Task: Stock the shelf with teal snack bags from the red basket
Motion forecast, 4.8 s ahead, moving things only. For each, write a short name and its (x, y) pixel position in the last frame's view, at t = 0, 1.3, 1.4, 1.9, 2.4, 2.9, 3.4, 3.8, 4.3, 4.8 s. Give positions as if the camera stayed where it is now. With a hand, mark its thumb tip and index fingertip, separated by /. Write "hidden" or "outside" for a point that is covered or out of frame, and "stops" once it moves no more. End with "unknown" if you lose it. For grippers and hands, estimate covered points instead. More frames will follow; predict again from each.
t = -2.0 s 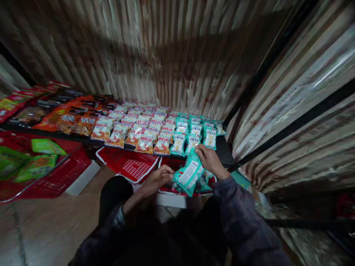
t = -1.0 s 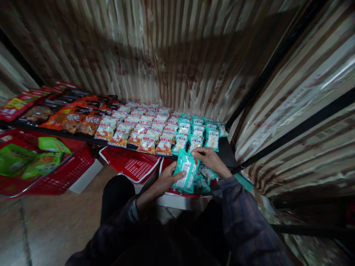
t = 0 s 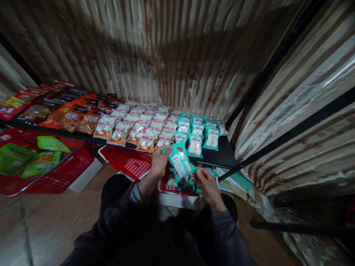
teal snack bag: (181, 162) (185, 164) (185, 164) (187, 164) (191, 164) (191, 165) (188, 167) (188, 165) (194, 160) (189, 167)
left hand: (174, 147)/(171, 147) (179, 145)/(177, 147) (180, 145)/(178, 146) (179, 145)/(178, 146) (178, 145)/(179, 145) (178, 146)/(179, 147) (178, 150)/(177, 149) (179, 151)/(180, 149) (180, 151)/(179, 148) (178, 152)/(177, 151)
right hand: (197, 170)/(196, 170) (194, 173)/(195, 173) (195, 173)/(195, 172) (198, 172)/(201, 176) (202, 172)/(205, 173) (202, 172)/(205, 173) (203, 173)/(209, 170) (206, 177)/(204, 172) (204, 176)/(203, 181) (206, 175)/(205, 182)

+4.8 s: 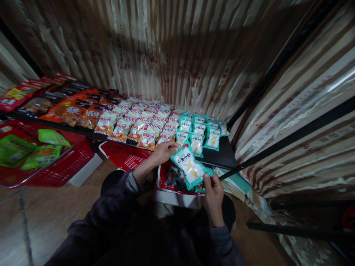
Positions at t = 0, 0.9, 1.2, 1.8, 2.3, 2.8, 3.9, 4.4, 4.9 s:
teal snack bag: (190, 166) (195, 162) (197, 158) (198, 166) (196, 169) (183, 158) (206, 165) (219, 146) (213, 144)
left hand: (179, 150)/(178, 150) (184, 139)/(183, 142) (194, 159)/(189, 154) (190, 172)/(191, 163) (193, 171)/(190, 165) (183, 157)/(182, 159) (206, 177)/(203, 163) (214, 155)/(210, 142) (211, 157)/(207, 144)
right hand: (206, 175)/(205, 181) (204, 175)/(203, 179) (200, 171)/(201, 172) (206, 160)/(206, 158) (200, 157)/(200, 157) (192, 170)/(194, 168) (214, 179)/(214, 172) (219, 151)/(224, 146) (213, 149)/(218, 145)

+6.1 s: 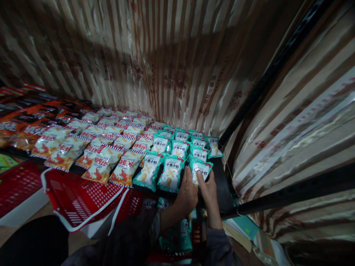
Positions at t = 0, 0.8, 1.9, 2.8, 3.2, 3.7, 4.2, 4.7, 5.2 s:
left hand: (193, 187)/(190, 168) (192, 184)/(189, 167) (191, 195)/(192, 174) (193, 203)/(194, 180) (194, 206)/(196, 184) (195, 215)/(197, 193) (190, 213)/(190, 189) (168, 196)/(173, 181) (153, 185)/(159, 170)
right hand: (199, 171)/(206, 166) (198, 170)/(201, 166) (196, 172)/(202, 164) (197, 172)/(206, 163) (198, 173)/(213, 164) (210, 173)/(211, 166) (197, 186)/(196, 174) (177, 190)/(179, 180) (175, 180)/(181, 171)

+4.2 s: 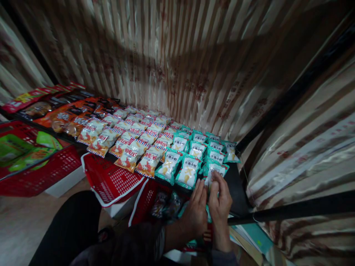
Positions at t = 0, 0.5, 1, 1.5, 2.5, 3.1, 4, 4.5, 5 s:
left hand: (205, 209)/(207, 187) (186, 190)/(191, 178) (172, 178)/(178, 166) (183, 168)/(187, 158) (187, 155)/(189, 148) (192, 140)/(191, 135) (174, 129)/(175, 123) (163, 128)/(165, 123) (163, 129)/(165, 123)
right hand: (215, 184)/(214, 173) (195, 186)/(195, 178) (192, 176)/(198, 170) (191, 160)/(200, 154) (193, 151)/(198, 148) (199, 135)/(201, 136) unknown

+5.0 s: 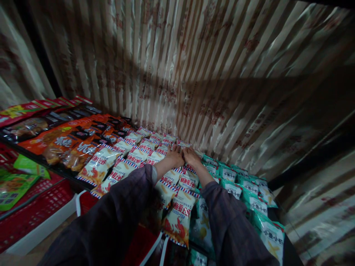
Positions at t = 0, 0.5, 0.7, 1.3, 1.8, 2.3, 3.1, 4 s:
left hand: (185, 158)/(184, 149) (182, 152)/(179, 145) (173, 147)/(172, 143) (173, 144)/(175, 145) (166, 194)/(167, 174) (160, 208)/(160, 190) (165, 214)/(164, 193) (125, 181)/(125, 167)
right hand: (184, 147)/(181, 150) (185, 147)/(182, 149) (183, 148)/(180, 149) (180, 149)/(179, 150) (191, 169)/(191, 157) (170, 214)/(174, 195) (170, 211)/(176, 193) (153, 213)/(167, 195)

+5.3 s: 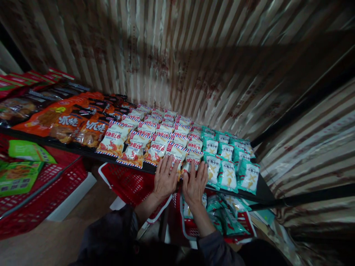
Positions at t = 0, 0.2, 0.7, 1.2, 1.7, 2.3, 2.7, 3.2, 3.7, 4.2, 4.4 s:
left hand: (176, 173)/(180, 160) (178, 172)/(180, 160) (183, 169)/(184, 158) (178, 166)/(177, 154) (174, 160)/(168, 148) (172, 159)/(167, 150) (169, 161)/(165, 150) (145, 158)/(140, 149) (144, 155)/(137, 145) (147, 153)/(140, 143) (149, 153)/(142, 142)
right hand: (186, 173)/(192, 161) (186, 173)/(192, 160) (186, 171)/(188, 158) (184, 168)/(187, 157) (182, 168)/(186, 157) stops

